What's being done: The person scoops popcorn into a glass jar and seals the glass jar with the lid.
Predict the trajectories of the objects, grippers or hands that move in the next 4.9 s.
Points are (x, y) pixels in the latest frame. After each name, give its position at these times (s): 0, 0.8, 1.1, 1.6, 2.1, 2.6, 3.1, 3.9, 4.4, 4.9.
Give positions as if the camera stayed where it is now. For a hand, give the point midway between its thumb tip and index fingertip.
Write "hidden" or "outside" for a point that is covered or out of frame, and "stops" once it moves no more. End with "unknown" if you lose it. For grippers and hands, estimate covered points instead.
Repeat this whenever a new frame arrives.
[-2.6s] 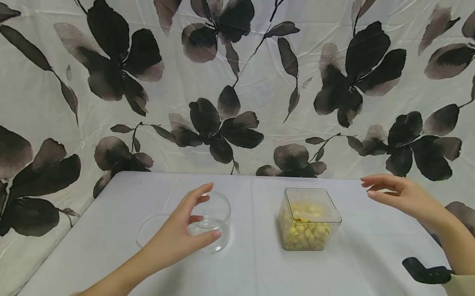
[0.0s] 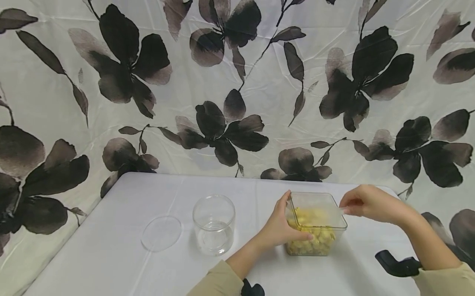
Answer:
right hand: (332, 211) (317, 205) (322, 197) (322, 196) (320, 196) (320, 194) (315, 200) (316, 197) (319, 194) (320, 196)

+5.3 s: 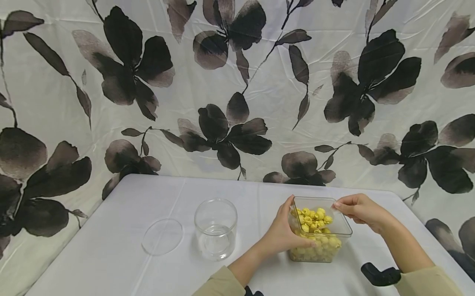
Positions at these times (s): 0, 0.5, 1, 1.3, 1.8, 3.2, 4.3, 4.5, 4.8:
translucent plastic scoop: (320, 217) (320, 217) (320, 215) (321, 214) (323, 214) (325, 212) (326, 210) stops
scoopful of yellow popcorn: (314, 217) (315, 216) (316, 214) (316, 213) (318, 213) (320, 211) (321, 208) stops
right hand: (325, 205) (326, 206) (326, 204) (327, 204) (332, 204) (338, 205) (340, 205) stops

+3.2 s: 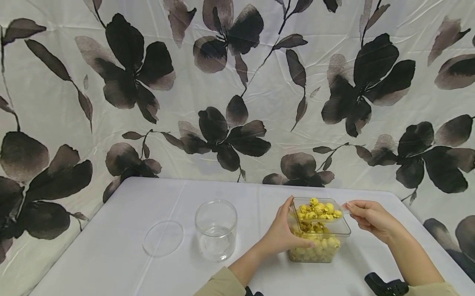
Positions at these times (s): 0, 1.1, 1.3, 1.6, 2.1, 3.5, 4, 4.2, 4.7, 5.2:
translucent plastic scoop: (324, 211) (325, 209) (325, 209) (325, 207) (327, 204) (304, 194) (285, 193) (274, 194) (248, 199) (233, 205)
scoopful of yellow popcorn: (318, 210) (320, 207) (321, 207) (321, 206) (323, 203) (300, 194) (281, 192) (270, 194) (243, 199) (230, 205)
left hand: (295, 215) (295, 215) (295, 215) (293, 215) (291, 215) (235, 203) (211, 205) (206, 210) (204, 217) (206, 220)
right hand: (336, 205) (338, 204) (339, 203) (340, 202) (341, 201) (316, 187) (298, 186) (288, 186) (261, 186) (245, 188)

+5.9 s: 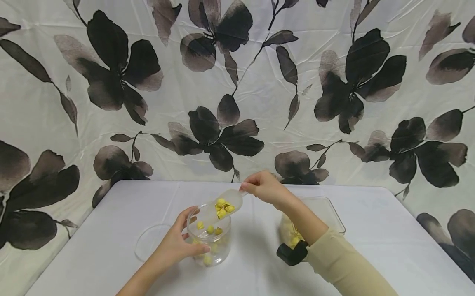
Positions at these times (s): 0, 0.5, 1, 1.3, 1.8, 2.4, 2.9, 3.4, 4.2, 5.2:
translucent plastic scoop: (222, 207) (222, 205) (233, 199) (247, 196) (275, 187) (299, 183) (317, 181) (330, 181) (329, 200) (302, 213)
scoopful of yellow popcorn: (215, 224) (208, 246) stops
left hand: (198, 224) (198, 224) (198, 224) (196, 222) (198, 222) (194, 202) (220, 198) (250, 210) (285, 219) (289, 215)
right hand: (235, 188) (234, 187) (246, 183) (262, 180) (290, 176) (315, 176) (335, 174) (349, 174) (337, 186) (302, 205)

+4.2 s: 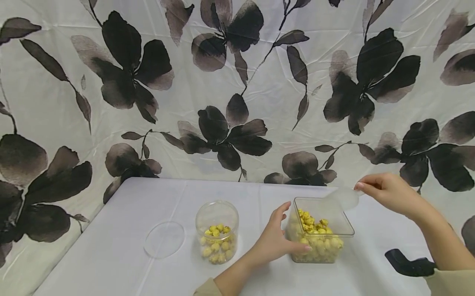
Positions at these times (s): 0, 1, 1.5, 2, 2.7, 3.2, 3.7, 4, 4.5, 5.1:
translucent plastic scoop: (338, 201) (310, 213) (314, 222) (317, 227) (318, 224) (318, 224) (322, 222) stops
right hand: (346, 187) (310, 206) (318, 216) (321, 219) (317, 211) (316, 209) (319, 207) stops

